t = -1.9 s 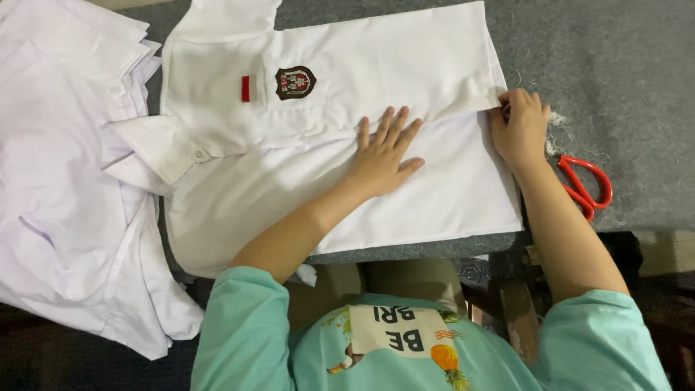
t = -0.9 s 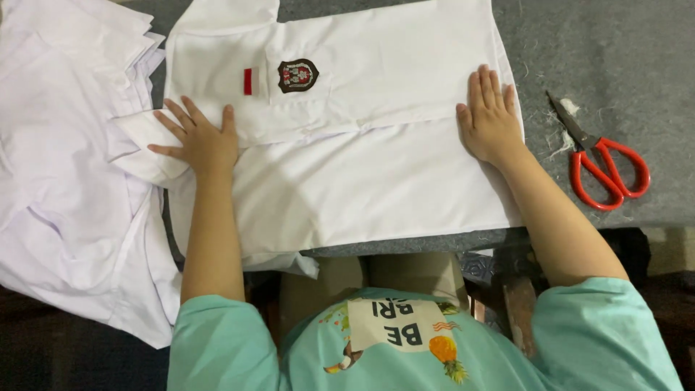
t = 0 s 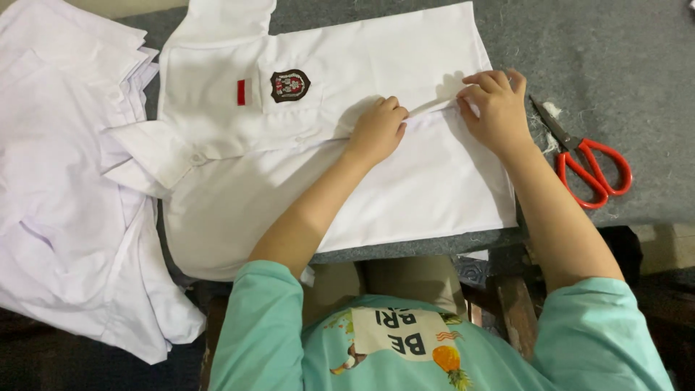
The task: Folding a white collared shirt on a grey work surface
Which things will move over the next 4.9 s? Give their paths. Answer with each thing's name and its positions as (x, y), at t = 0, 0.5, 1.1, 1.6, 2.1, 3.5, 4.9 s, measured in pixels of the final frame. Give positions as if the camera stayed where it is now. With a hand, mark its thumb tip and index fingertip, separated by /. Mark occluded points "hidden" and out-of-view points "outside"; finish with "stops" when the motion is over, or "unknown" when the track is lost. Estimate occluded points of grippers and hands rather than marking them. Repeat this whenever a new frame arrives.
left hand: (403, 123)/(404, 121) (401, 113)/(403, 109) (403, 118)/(404, 113) (401, 118)/(404, 114) (403, 120)/(406, 116) (355, 94)/(326, 72) (373, 156)/(361, 108)
right hand: (460, 100)/(463, 97) (409, 128)/(409, 121) (411, 136)/(411, 129) (411, 127)/(414, 124) (411, 125)/(418, 124) (478, 112)/(476, 100) (485, 106)/(490, 101)

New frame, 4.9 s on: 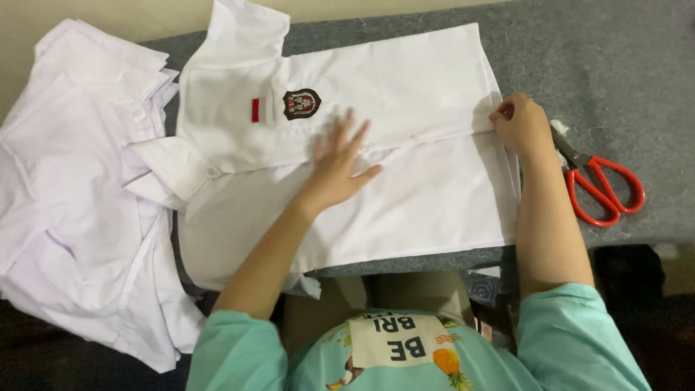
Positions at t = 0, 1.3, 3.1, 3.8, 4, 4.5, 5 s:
white collared shirt with chest badge: (337, 154) (348, 146) (329, 80) (327, 94) (330, 94) (349, 166) (353, 170)
left hand: (383, 169)/(371, 122) (201, 236)/(179, 239) (167, 2)/outside (173, 190)/(179, 192) (135, 216)/(151, 212) (190, 331)/(196, 342) (203, 135)/(170, 119)
right hand: (494, 120)/(500, 116) (508, 200)/(542, 200) (507, 16)/(511, 2) (500, 167)/(509, 175) (529, 169)/(540, 179) (531, 246)/(536, 240) (485, 124)/(498, 116)

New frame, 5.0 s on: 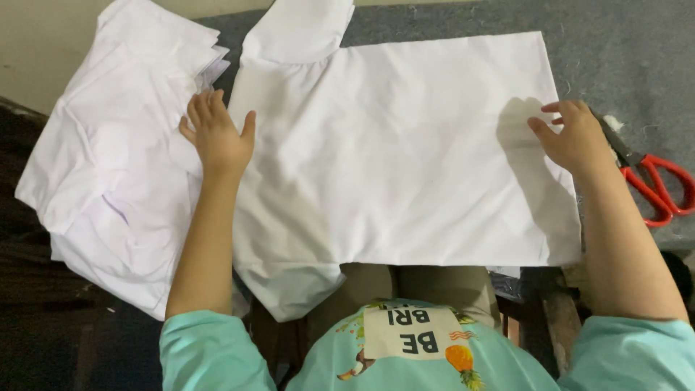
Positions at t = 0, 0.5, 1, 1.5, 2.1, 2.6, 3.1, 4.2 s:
white collared shirt with chest badge: (391, 157) (392, 168) (383, 156) (384, 157) (386, 170) (386, 157) (386, 148) (390, 136)
left hand: (251, 112)/(221, 94) (243, 61)/(238, 67) (333, 55)/(314, 40) (356, 67)/(334, 47) (259, 30)/(257, 27) (264, 46)/(264, 11) (345, 63)/(329, 28) (240, 177)/(212, 169)
right hand: (534, 119)/(546, 112) (536, 60)/(541, 64) (441, 56)/(458, 27) (520, 45)/(545, 29) (534, 38)/(540, 38) (542, 25)/(546, 26) (470, 62)/(491, 36) (508, 129)/(518, 101)

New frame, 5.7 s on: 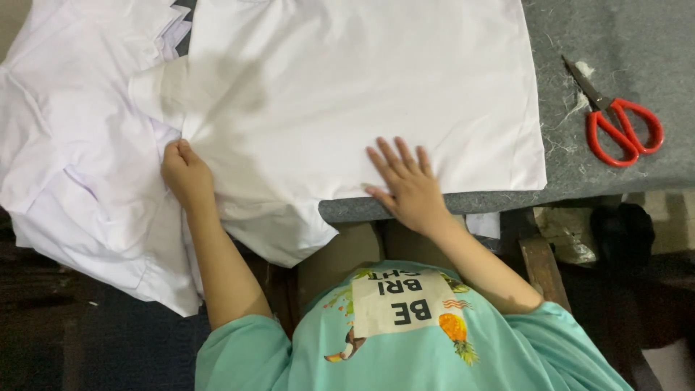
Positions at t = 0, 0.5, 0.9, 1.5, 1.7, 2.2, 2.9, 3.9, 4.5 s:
white collared shirt with chest badge: (358, 92) (365, 93) (364, 93) (392, 98) (404, 102) (437, 105) (367, 194) (367, 117) (364, 158)
left hand: (182, 143)/(187, 145) (181, 143)/(188, 144) (189, 139)/(194, 156) (332, 196)/(338, 183) (279, 181)/(289, 166) (337, 126)/(342, 116) (149, 53)/(170, 78) (263, 177)/(259, 176) (250, 217)/(244, 194)
right hand: (366, 188)/(368, 148) (534, 163)/(554, 141) (507, 166)/(521, 143) (333, 261)/(347, 172) (381, 182)/(372, 172) (454, 188)/(444, 170) (539, 90)/(508, 82) (489, 175)/(491, 173) (515, 201)/(524, 129)

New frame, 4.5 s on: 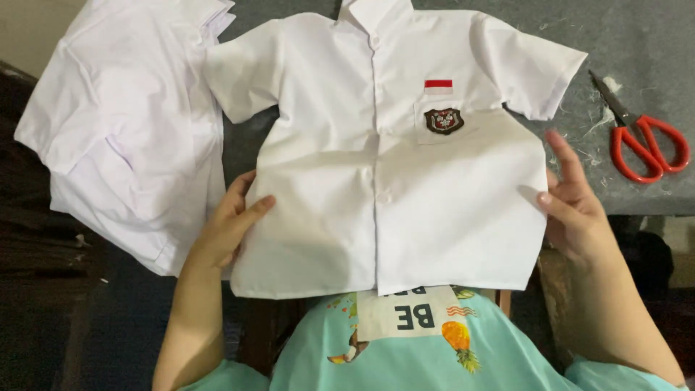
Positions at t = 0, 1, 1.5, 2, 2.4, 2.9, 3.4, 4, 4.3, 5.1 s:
white collared shirt with chest badge: (386, 152) (389, 138) (389, 129) (388, 129) (386, 130) (383, 130) (383, 129) (381, 120) stops
left hand: (272, 201)/(267, 179) (257, 110)/(246, 132) (228, 75)/(224, 81) (252, 57)/(248, 56) (233, 53)/(251, 31) (351, 8)/(361, 31) (363, 28)/(366, 33) (376, 14)/outside (404, 34)/(410, 21) (357, 1)/outside
right hand: (531, 204)/(545, 135) (551, 109)/(563, 104) (572, 77)/(584, 49) (565, 49)/(567, 32) (589, 37)/(622, 20) (374, 19)/(370, 7) (372, 18)/(372, 10) outside outside/(418, 8) (388, 32)/outside

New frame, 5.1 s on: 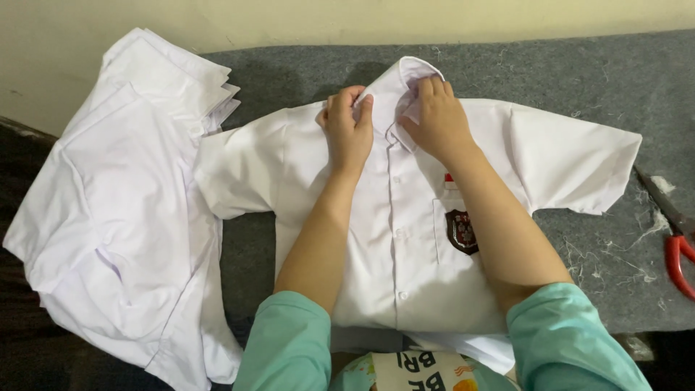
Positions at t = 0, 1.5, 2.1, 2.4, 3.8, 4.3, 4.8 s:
left hand: (370, 98)/(365, 94) (355, 95)/(350, 99) (370, 114)/(364, 86) (380, 113)/(383, 94) (380, 99)/(364, 82) (368, 110)/(375, 87) (369, 96)/(372, 97)
right hand: (403, 121)/(416, 89) (367, 142)/(376, 127) (405, 103)/(407, 90) (428, 102)/(409, 87) (404, 100)/(400, 101) (421, 93)/(408, 97) (422, 90)/(400, 92)

